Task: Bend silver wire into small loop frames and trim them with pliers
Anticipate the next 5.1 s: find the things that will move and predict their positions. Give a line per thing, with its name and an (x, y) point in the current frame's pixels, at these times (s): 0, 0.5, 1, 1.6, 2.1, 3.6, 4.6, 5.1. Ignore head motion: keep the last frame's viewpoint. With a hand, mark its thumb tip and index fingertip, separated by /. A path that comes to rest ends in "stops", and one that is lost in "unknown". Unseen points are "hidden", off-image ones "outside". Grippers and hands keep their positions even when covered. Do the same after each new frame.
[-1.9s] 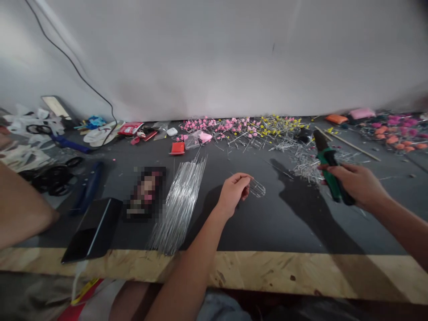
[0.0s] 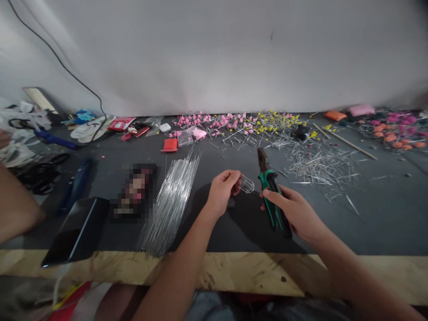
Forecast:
green-handled pliers: (270, 186) (299, 226) (298, 230) (296, 235) (292, 232) (245, 189) (251, 183) (271, 201)
small silver wire loop frame: (246, 184) (248, 189) (251, 193) (250, 193) (249, 191) (217, 146) (220, 146) (233, 170)
left hand: (240, 172)/(243, 179) (244, 174)/(243, 182) (249, 177)/(248, 186) (248, 176)/(245, 186) (247, 176)/(246, 184) (264, 194)/(251, 186) (265, 192)/(255, 176) (240, 168)/(239, 165)
right hand: (264, 192)/(261, 194) (310, 244)/(304, 237) unknown

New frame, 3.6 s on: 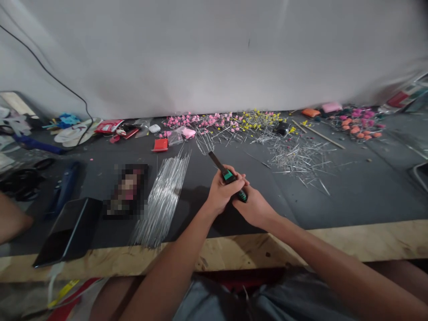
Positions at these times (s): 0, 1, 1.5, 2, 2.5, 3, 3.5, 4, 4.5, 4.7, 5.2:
green-handled pliers: (229, 177) (233, 174) (253, 190) (255, 188) (259, 180) (263, 172) (259, 168) (259, 183) (267, 206) (264, 207) (261, 207)
small silver wire loop frame: (204, 143) (207, 142) (220, 164) (220, 165) (222, 168) (246, 181) (250, 179) (226, 171) (228, 174) stops
left hand: (245, 181)/(235, 176) (246, 179)/(238, 167) (225, 161)/(224, 159) (227, 163)/(226, 162) (228, 164)/(227, 164) (243, 184)/(256, 181) (233, 171)/(237, 161) (224, 162)/(223, 163) (226, 162)/(224, 166) (229, 164)/(227, 166) (228, 165)/(227, 165)
right hand: (235, 198)/(230, 189) (240, 196)/(237, 182) (264, 206)/(259, 205) (271, 207)/(259, 199) unknown

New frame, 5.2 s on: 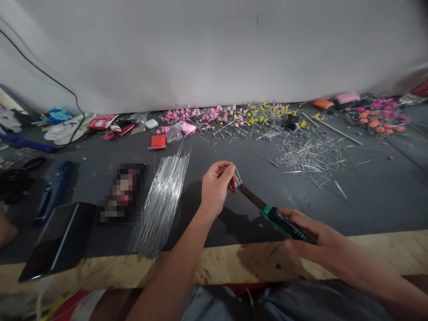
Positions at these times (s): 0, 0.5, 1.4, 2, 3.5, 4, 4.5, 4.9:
green-handled pliers: (272, 215) (270, 210) (246, 181) (239, 184) hidden hidden hidden (315, 168)
small silver wire loop frame: (235, 178) (234, 176) (220, 142) (215, 144) (237, 164) (237, 169) (238, 172) (240, 173)
left hand: (234, 166)/(233, 166) (233, 165)/(231, 164) (262, 196)/(254, 176) (258, 190)/(246, 183) (235, 165)/(237, 162) (242, 172)/(235, 172) (244, 176)/(235, 174) (247, 176)/(235, 176)
right hand: (285, 240)/(271, 214) (281, 236)/(271, 225) (255, 207)/(248, 201) (250, 213)/(243, 206) unknown

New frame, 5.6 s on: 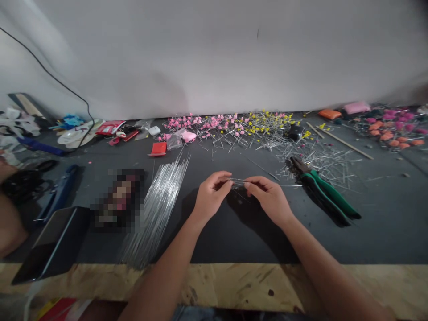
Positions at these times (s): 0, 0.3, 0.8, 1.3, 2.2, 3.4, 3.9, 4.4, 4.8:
small silver wire loop frame: (237, 183) (239, 184) (241, 190) (241, 187) (241, 184) (220, 176) (223, 174) (221, 176) (232, 186)
left hand: (232, 183)/(232, 176) (233, 185)/(236, 181) (236, 191)/(242, 186) (237, 188)/(239, 183) (234, 183)/(234, 184) (213, 175)/(217, 174) (219, 183)/(220, 174) (225, 185)/(221, 168) (236, 196)/(232, 171)
right hand: (247, 184)/(244, 184) (247, 183)/(244, 182) (246, 184)/(244, 183) (248, 182)/(246, 182) (251, 182)/(248, 180) (256, 179)/(254, 172) (244, 181)/(242, 181) (251, 173)/(249, 174) (246, 174)/(245, 172)

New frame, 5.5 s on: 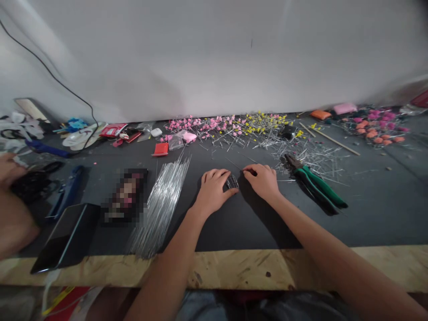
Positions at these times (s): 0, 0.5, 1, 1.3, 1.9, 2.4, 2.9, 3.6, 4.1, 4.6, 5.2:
small silver wire loop frame: (232, 182) (232, 181) (232, 180) (231, 180) (231, 181) (231, 181) (235, 178) (220, 171) (221, 180) (220, 178) (220, 181)
single straight silver wire: hidden hidden hidden (234, 165) (234, 165) (234, 165) (234, 165) (234, 165) (234, 165) (238, 181) (249, 177)
left hand: (238, 190)/(233, 174) (239, 190)/(233, 173) (238, 190)/(230, 171) (238, 190)/(231, 176) (238, 189)/(231, 175) (236, 189)/(231, 175) (233, 184)/(234, 173) (217, 173)/(220, 170) (217, 199)/(224, 195) (216, 181)/(218, 170) (223, 190)/(217, 176)
right hand: (247, 172)/(243, 172) (247, 172)/(244, 173) (248, 172)/(244, 173) (248, 172)/(244, 172) (248, 172)/(244, 173) (241, 177)/(240, 170) (243, 174)/(240, 174) (245, 175)/(244, 170) (255, 192)/(248, 189) (242, 186)/(228, 161) (244, 174)/(236, 162)

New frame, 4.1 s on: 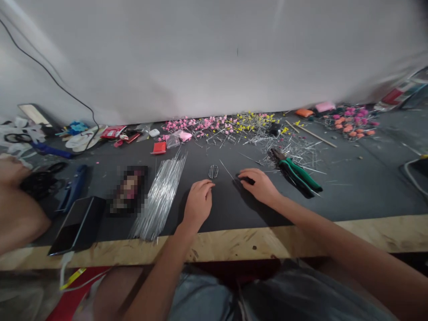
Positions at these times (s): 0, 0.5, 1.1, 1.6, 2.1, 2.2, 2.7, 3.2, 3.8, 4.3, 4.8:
small silver wire loop frame: (213, 172) (213, 171) (213, 174) (219, 164) (220, 166) (221, 166) (221, 166) (221, 166) (221, 165) (225, 175) (225, 175)
single straight silver wire: (227, 171) (229, 173) (239, 169) (236, 163) (233, 157) stops
left hand: (210, 188)/(217, 185) (209, 174)/(211, 164) (216, 181)/(211, 170) (218, 164)/(216, 159) (219, 166)/(219, 162) (220, 166)/(219, 162) (221, 168)/(221, 162) (218, 165)/(218, 163) (217, 165)/(218, 165) (223, 169)/(224, 168) (221, 171)/(224, 165)
right hand: (244, 182)/(237, 179) (233, 178)/(221, 156) (234, 168)/(228, 157) (223, 166)/(220, 168) (224, 165)/(222, 167) (224, 166)/(222, 167) (225, 166)/(223, 168) (225, 169)/(222, 167) (225, 167)/(222, 166) (245, 159)/(243, 153) (256, 163)/(251, 158)

